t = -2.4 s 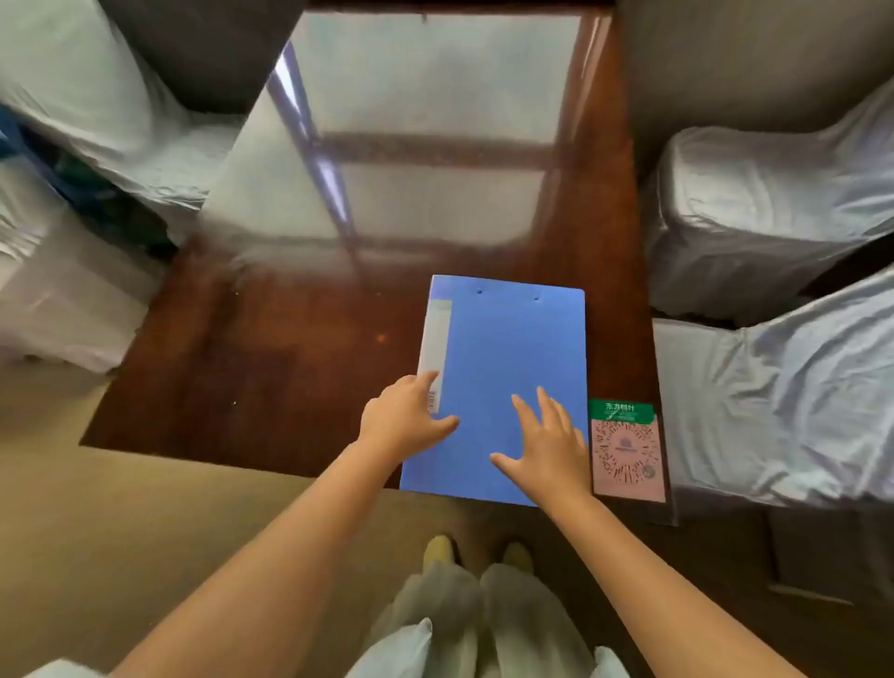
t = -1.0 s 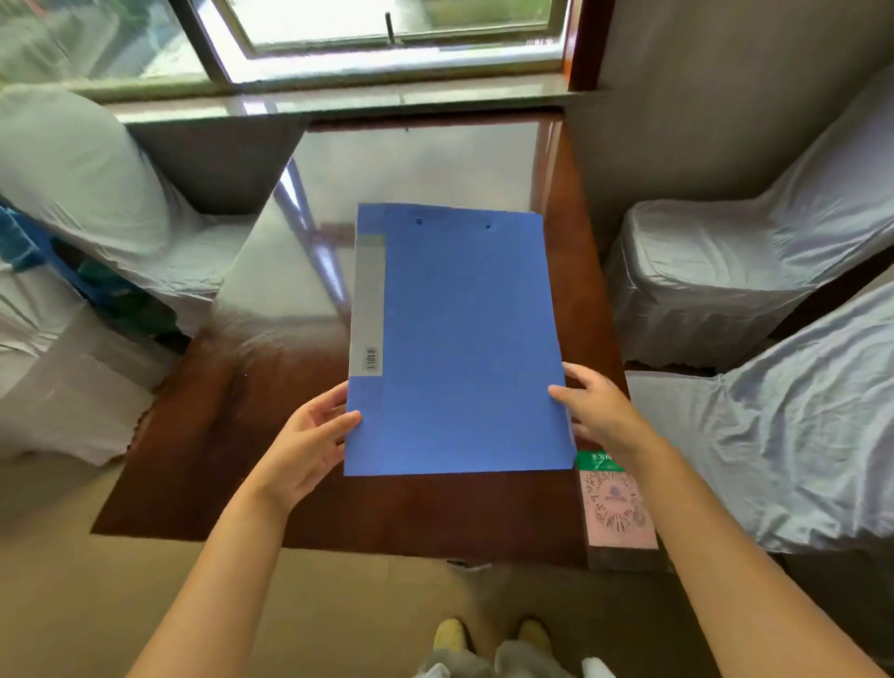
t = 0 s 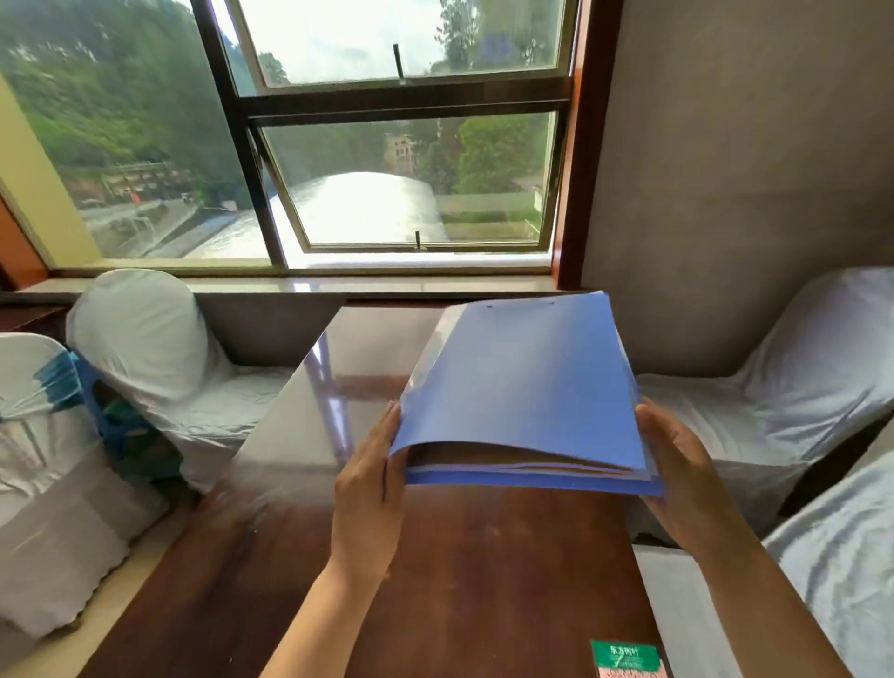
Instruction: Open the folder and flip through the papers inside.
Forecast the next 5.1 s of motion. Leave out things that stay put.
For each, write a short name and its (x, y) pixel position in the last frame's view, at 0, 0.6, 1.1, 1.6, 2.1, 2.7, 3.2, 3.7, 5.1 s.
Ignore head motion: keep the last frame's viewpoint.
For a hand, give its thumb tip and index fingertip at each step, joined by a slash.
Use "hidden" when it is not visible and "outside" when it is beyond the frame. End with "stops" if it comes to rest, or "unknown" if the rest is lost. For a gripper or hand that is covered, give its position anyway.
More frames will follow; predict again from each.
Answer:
blue folder: (525, 394) (450, 378) (427, 360) (420, 370) (402, 376) (443, 368) (438, 369) (435, 375) (430, 378)
clipped drink menu sheets: hidden (566, 380) (553, 360) (539, 352) (506, 375) (475, 366) (474, 368) (468, 372) (481, 379)
left hand: (398, 440)/(395, 404) (401, 461)/(404, 428) (422, 496)/(408, 446) (430, 506)/(413, 456) (429, 511)/(417, 473) (432, 515)/(423, 471) (418, 518)/(408, 465) (414, 519)/(404, 473) (432, 526)/(431, 483)
right hand: (625, 409)/(596, 393) (655, 433)/(654, 378) (651, 441)/(678, 367) (579, 412)/(648, 351) (493, 387)/(496, 323) (477, 447)/(472, 389) (692, 502)/(676, 443) (672, 461)/(678, 456) (477, 467)/(467, 415)

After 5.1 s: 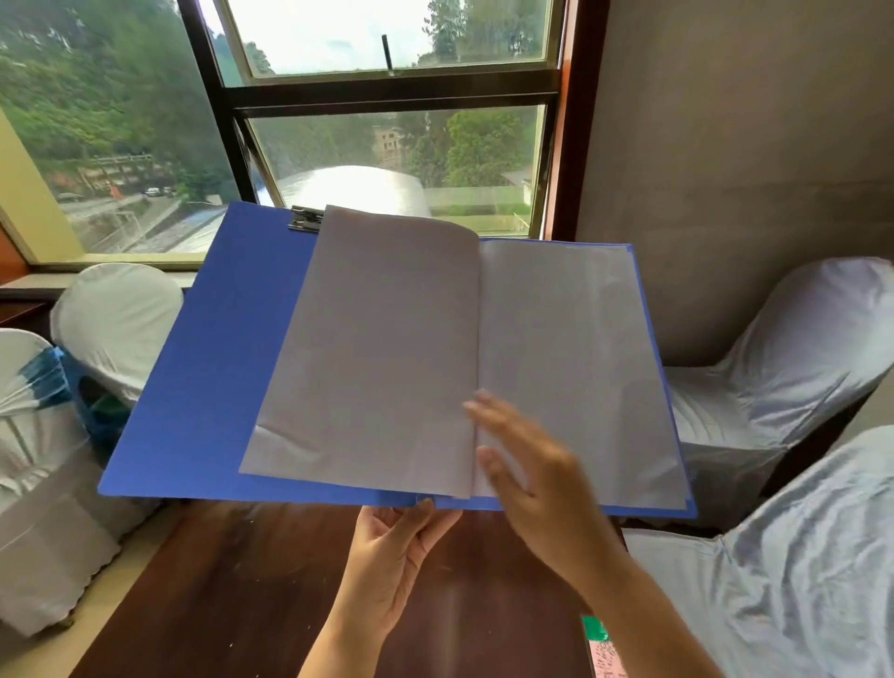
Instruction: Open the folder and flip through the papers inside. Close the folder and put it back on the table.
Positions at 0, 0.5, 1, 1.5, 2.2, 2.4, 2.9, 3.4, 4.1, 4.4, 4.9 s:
blue folder: (426, 363) (434, 370) (436, 378) (419, 385) (437, 371) (440, 364) (422, 367) (422, 367) (412, 346) (511, 373) (522, 392)
clipped drink menu sheets: (476, 363) (464, 369) (469, 377) (463, 379) (483, 367) (483, 357) (454, 362) (453, 364) (460, 360) (520, 378) hidden
left hand: (431, 505)/(428, 465) (412, 513)/(407, 473) (420, 522)/(415, 486) (416, 520)/(407, 477) (441, 516)/(432, 469) (446, 506)/(438, 459) (414, 506)/(398, 457) (402, 505)/(388, 449) (384, 494)/(401, 471) (401, 462)/(420, 456) (397, 455)/(419, 452)
right hand: (474, 446)/(464, 397) (670, 487)/(659, 423) (672, 460)/(676, 458) (727, 418)/(661, 382) (425, 435)/(470, 366) (413, 450)/(424, 389) (634, 427)/(681, 362) (653, 451)/(652, 404) (641, 455)/(647, 410) (635, 457)/(636, 408) (666, 418)/(634, 386)

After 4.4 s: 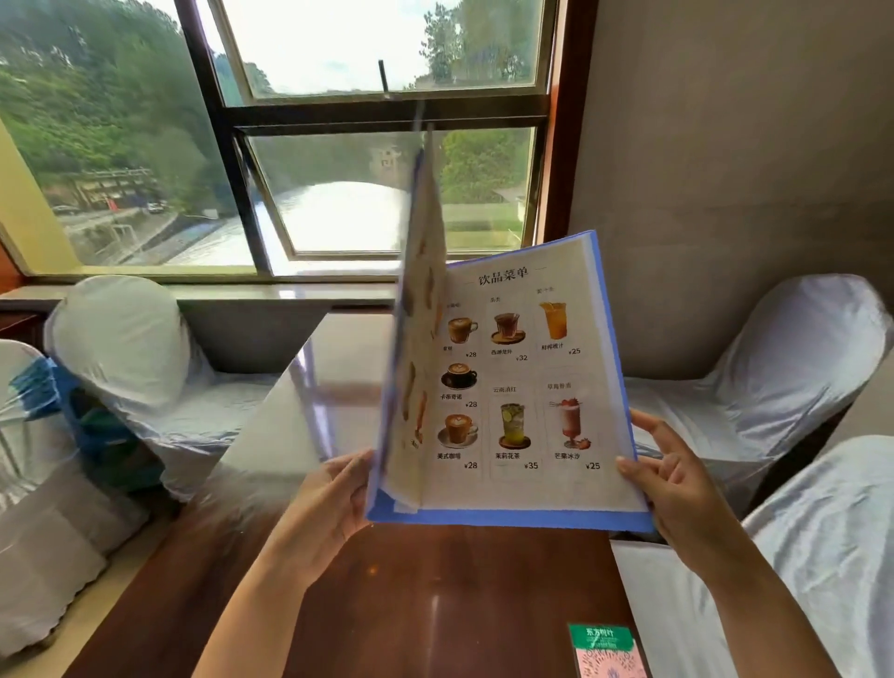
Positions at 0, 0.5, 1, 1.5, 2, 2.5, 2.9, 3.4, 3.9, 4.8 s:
blue folder: (496, 380) (507, 399) (485, 453) (473, 569) (476, 579) (480, 594) (479, 607) (481, 612) stops
left hand: (388, 462)/(407, 459) (385, 459)/(407, 457) (387, 515)/(398, 509) (394, 626)/(394, 625) (412, 646)/(390, 598) outside outside outside stops
right hand: (612, 461)/(614, 414) (639, 422)/(611, 393) (573, 510)/(576, 483) (548, 631)/(556, 615) (544, 641)/(561, 618) outside outside outside stops

